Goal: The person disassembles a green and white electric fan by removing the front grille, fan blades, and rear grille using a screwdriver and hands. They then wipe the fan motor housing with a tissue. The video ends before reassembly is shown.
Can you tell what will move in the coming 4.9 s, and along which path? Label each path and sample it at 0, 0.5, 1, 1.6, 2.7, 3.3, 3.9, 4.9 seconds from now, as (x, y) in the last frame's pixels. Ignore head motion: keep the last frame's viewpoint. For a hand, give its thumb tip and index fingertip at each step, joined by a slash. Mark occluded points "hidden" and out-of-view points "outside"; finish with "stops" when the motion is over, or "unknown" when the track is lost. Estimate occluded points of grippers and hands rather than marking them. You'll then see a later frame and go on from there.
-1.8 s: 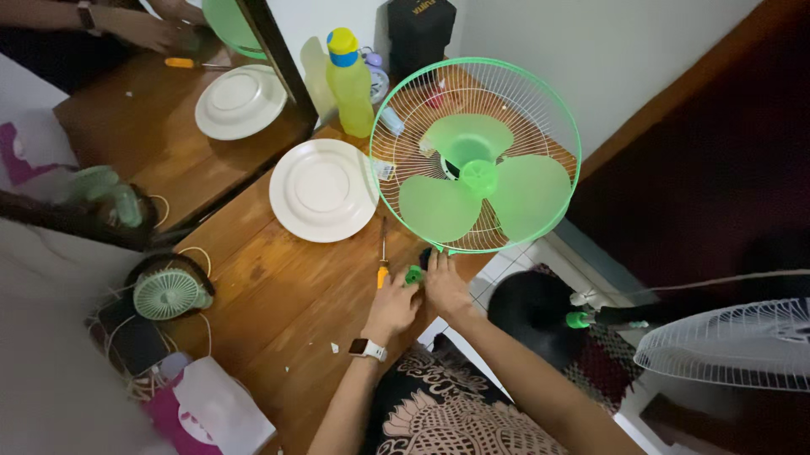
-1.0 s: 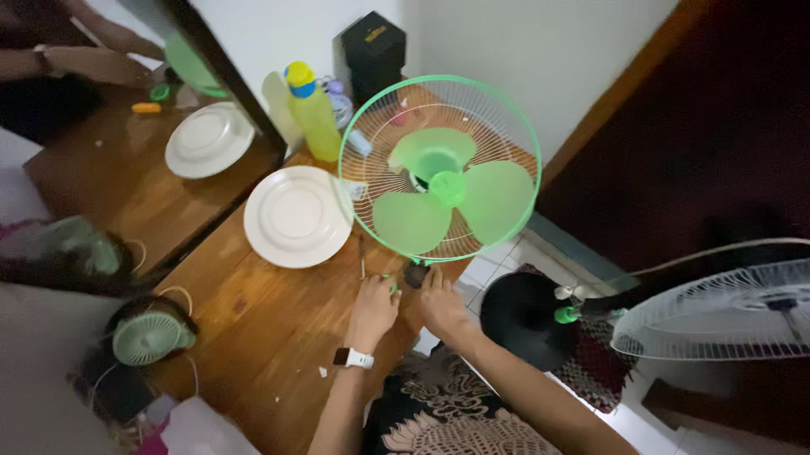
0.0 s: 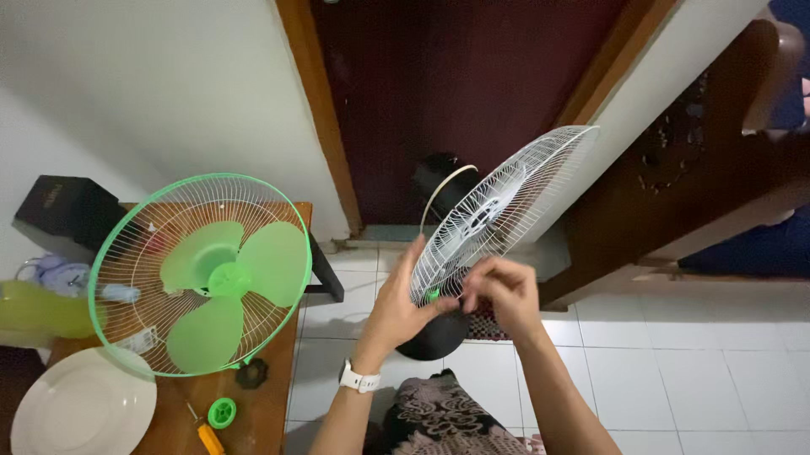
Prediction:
white wire fan grille: (494, 215) (497, 213) (492, 234) (389, 259) (223, 297) (223, 295) (205, 298) (205, 298)
left hand: (453, 304)/(417, 240) (412, 263)/(408, 237) (380, 269)/(388, 256) (248, 350)/(266, 328) (149, 389)/(157, 380) (167, 390)/(166, 380) (182, 418)/(180, 412) outside
right hand: (471, 280)/(468, 280) (529, 243)/(528, 235) (601, 243)/(636, 239) (506, 228)/(503, 227) (327, 286)/(323, 291) (307, 279)/(310, 284) (297, 332)/(307, 300) outside

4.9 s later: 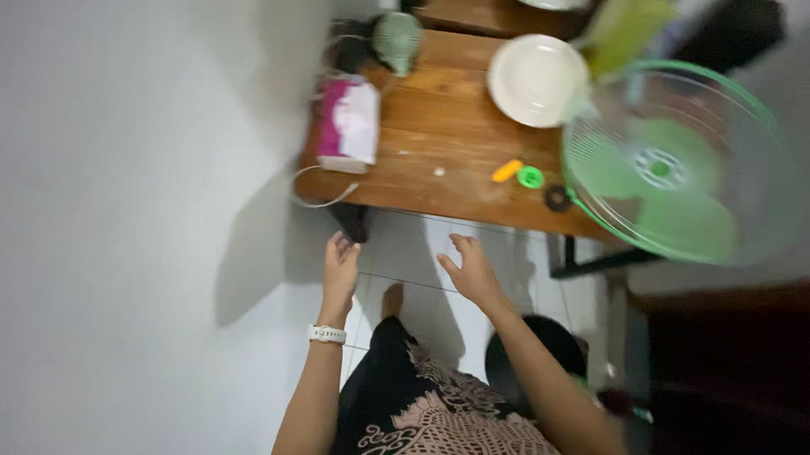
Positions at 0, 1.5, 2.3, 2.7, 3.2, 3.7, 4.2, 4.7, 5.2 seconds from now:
white tissue: hidden (419, 214) (674, 449) outside outside outside outside outside outside
black fan stand with motor housing: (595, 392) (595, 392) (595, 392) (595, 392) (595, 392) (595, 392) outside outside outside
left hand: (357, 245)/(342, 232) (419, 192)/(417, 171) outside outside outside outside outside outside outside
right hand: (440, 257)/(451, 237) (445, 220)/(445, 222) outside outside outside outside outside outside outside

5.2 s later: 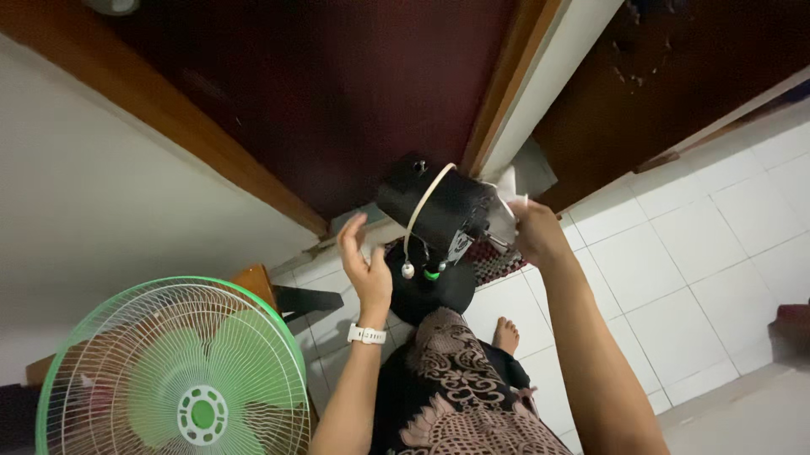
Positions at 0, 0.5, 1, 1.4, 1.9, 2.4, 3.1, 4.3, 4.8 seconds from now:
white tissue: (509, 202) (489, 234) hidden hidden hidden hidden (402, 423) (459, 352) (466, 359)
black fan stand with motor housing: (437, 225) (446, 216) (455, 248) (436, 299) (436, 344) (418, 351) outside outside outside
left hand: (378, 245)/(364, 216) (454, 236)/(441, 218) (455, 262)/(442, 245) (451, 313)/(437, 295) (459, 357)/(450, 336) (443, 363)/(436, 350) (377, 433)/(368, 409) (380, 432)/(374, 402) (403, 436)/(372, 409)
right hand: (510, 205)/(500, 206) (491, 222)/(476, 218) (497, 250)/(482, 244) (486, 302)/(469, 298) (482, 350)/(478, 351) (467, 354)/(460, 353) (420, 449)/(407, 415) (462, 359)/(442, 365) (483, 381)/(477, 369)

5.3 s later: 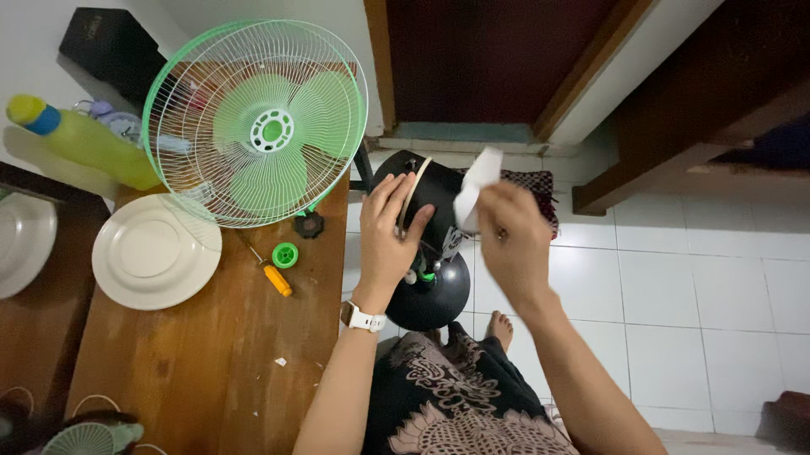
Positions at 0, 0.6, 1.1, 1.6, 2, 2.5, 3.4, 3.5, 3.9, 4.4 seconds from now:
white tissue: (476, 187) (450, 164) (474, 262) (450, 269) (454, 232) (443, 212) (417, 172) (437, 159) (403, 182) (400, 146)
left hand: (429, 208)/(411, 177) (427, 212)/(407, 174) (432, 212)/(406, 173) (431, 211)/(407, 173) (435, 210)/(410, 170) (434, 211)/(406, 171) (404, 204)/(400, 192) (405, 206)/(402, 199) (403, 212)/(405, 192) (410, 236)/(423, 208)
right hand: (483, 210)/(476, 199) (479, 180)/(464, 169) (481, 274)/(484, 263) (462, 280)/(454, 262) (460, 255)/(459, 239) (458, 247)/(453, 229) (430, 210)/(424, 185) (439, 182)/(444, 172) (430, 221)/(413, 198) (412, 176)/(410, 169)

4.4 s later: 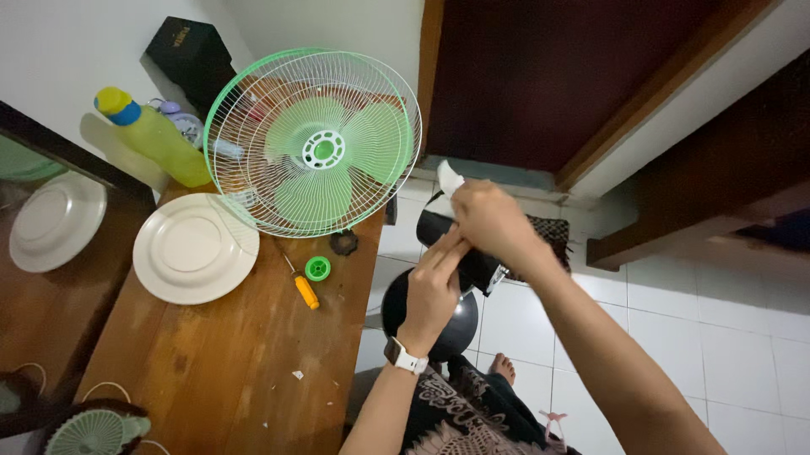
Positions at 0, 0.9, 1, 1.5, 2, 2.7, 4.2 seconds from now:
white tissue: (449, 181) (422, 191) (433, 186) (497, 186) (467, 216) (428, 228) (422, 222)
white power cord with plug: (473, 218) (473, 218) (473, 218) (473, 218) (463, 224) (451, 231) (432, 270)
left hand: (448, 266)/(465, 241) (447, 272)/(462, 244) (449, 270)/(465, 245) (461, 264)/(458, 238) (461, 266)/(453, 241) (455, 299)/(460, 275) (434, 291)/(434, 281)
right hand: (457, 210)/(455, 203) (448, 200)/(434, 195) (461, 195)/(445, 190) (511, 199)/(499, 186) (480, 246)/(473, 227) (439, 261)/(422, 248) (446, 235)/(426, 223)

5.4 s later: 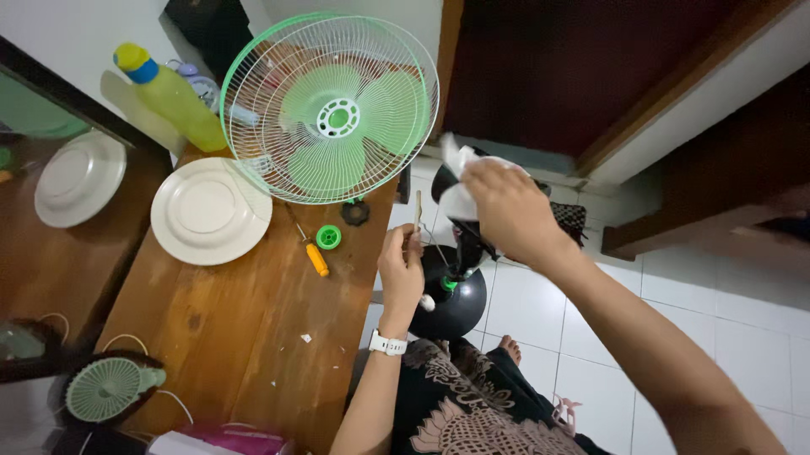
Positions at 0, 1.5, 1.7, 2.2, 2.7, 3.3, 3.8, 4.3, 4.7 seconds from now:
white tissue: (461, 179) (521, 176) (519, 176) (511, 169) (480, 185) (545, 219) (538, 235) (559, 178) (526, 237)
black fan stand with motor housing: (471, 234) (471, 234) (471, 234) (471, 234) (471, 234) (483, 211) (490, 212) (492, 204) (493, 205)
white power cord with plug: (418, 215) (451, 184) (451, 190) (480, 156) stops
left hand: (416, 235)/(416, 232) (407, 235)/(429, 195) (408, 246)/(423, 215) (403, 266)/(410, 247) (440, 217)/(426, 195) (517, 229)/(475, 172) (517, 228)/(481, 171) (513, 224)/(483, 167) (516, 217)/(485, 162)
right hand: (489, 199)/(466, 171) (537, 188)/(527, 182) (535, 189)/(527, 185) (528, 188)/(519, 179) (490, 206)/(475, 193) (544, 209)/(524, 209) (536, 229)/(522, 221) (565, 210)/(562, 191) (539, 239)/(540, 218)

